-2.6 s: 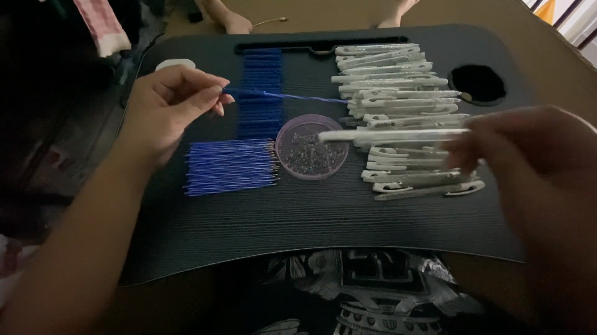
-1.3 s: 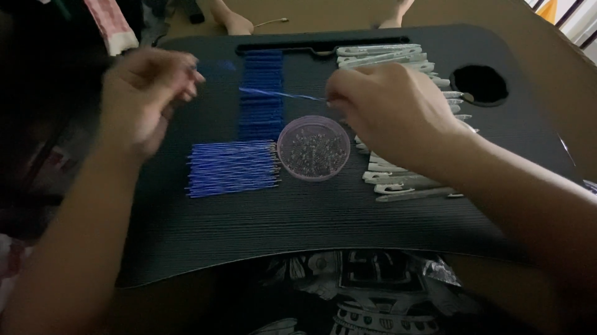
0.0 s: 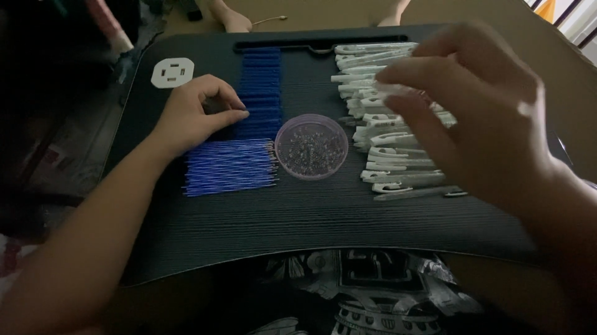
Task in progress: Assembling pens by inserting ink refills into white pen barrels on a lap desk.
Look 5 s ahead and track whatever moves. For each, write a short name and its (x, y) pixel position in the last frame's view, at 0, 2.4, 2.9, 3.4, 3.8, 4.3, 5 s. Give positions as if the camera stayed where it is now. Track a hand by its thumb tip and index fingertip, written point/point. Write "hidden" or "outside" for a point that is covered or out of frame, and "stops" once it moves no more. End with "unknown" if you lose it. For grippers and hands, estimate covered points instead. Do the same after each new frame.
white pen barrel: hidden hidden hidden (480, 184) (386, 167) (369, 175) (432, 120)
blue pen cap: hidden hidden hidden hidden (301, 170) (279, 134) (256, 95)
blue ink refill: hidden hidden hidden (494, 177) (385, 166) (370, 175) (437, 123)
left hand: (244, 116)/(236, 111) (233, 108)/(231, 107) (234, 107)/(230, 106) (295, 170)/(303, 157) (298, 182)/(307, 171) (292, 167)/(288, 179) (241, 105)/(240, 96)

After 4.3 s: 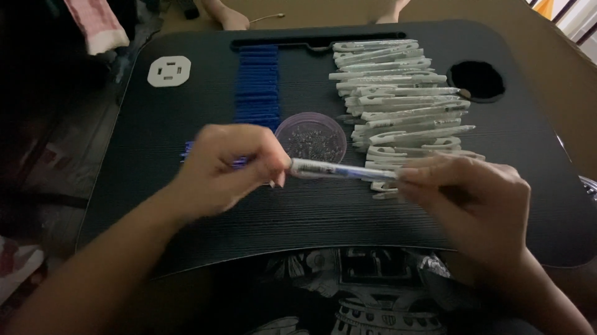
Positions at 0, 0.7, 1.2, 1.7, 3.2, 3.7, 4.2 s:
white pen barrel: (364, 173) (428, 118) (420, 122) (372, 168) hidden (441, 148) (416, 151)
blue pen cap: (274, 132) (251, 93) (258, 99) hidden hidden hidden hidden
blue ink refill: (366, 173) (432, 121) (426, 125) (358, 168) (231, 155) (232, 149) hidden
left hand: (286, 166)/(283, 177) (236, 103)/(235, 94) (240, 104)/(239, 99) (281, 161)/(300, 144) (189, 159)/(184, 154) (194, 152)/(189, 147) (196, 150)/(191, 147)
right hand: (403, 190)/(408, 180) (470, 151)/(496, 144) (466, 153)/(483, 144) (420, 168)/(417, 174) unknown

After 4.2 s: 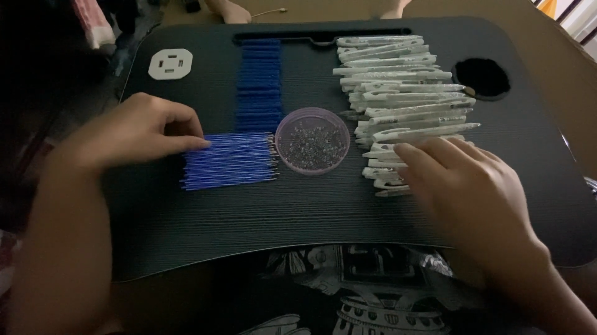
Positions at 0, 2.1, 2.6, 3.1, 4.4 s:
white pen barrel: hidden hidden hidden (520, 194) (376, 197)
left hand: (197, 147)/(192, 143) (200, 141)/(192, 138) (199, 139)/(192, 138) (202, 141)/(196, 139) (305, 199)/(300, 200)

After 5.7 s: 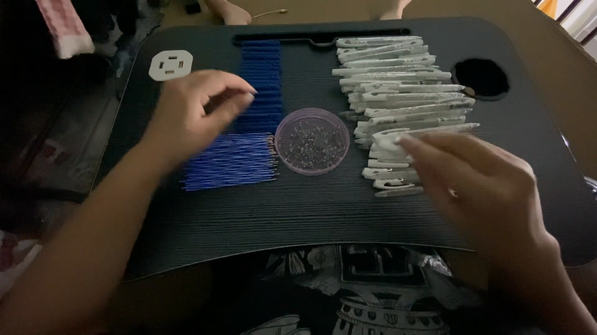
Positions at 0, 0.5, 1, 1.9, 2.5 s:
white pen barrel: (410, 144) (396, 149) (371, 166) (377, 153) (393, 139)
blue ink refill: hidden (373, 157) (362, 167) (279, 143) (233, 138)
left hand: (250, 98)/(250, 93) (302, 184)/(311, 173) (303, 193)/(304, 189) (222, 156)/(233, 141) (190, 145)/(193, 137)
right hand: (421, 156)/(412, 146) (365, 168)/(351, 165) (368, 161)/(341, 159) (431, 164)/(426, 154) (432, 146)/(426, 142)

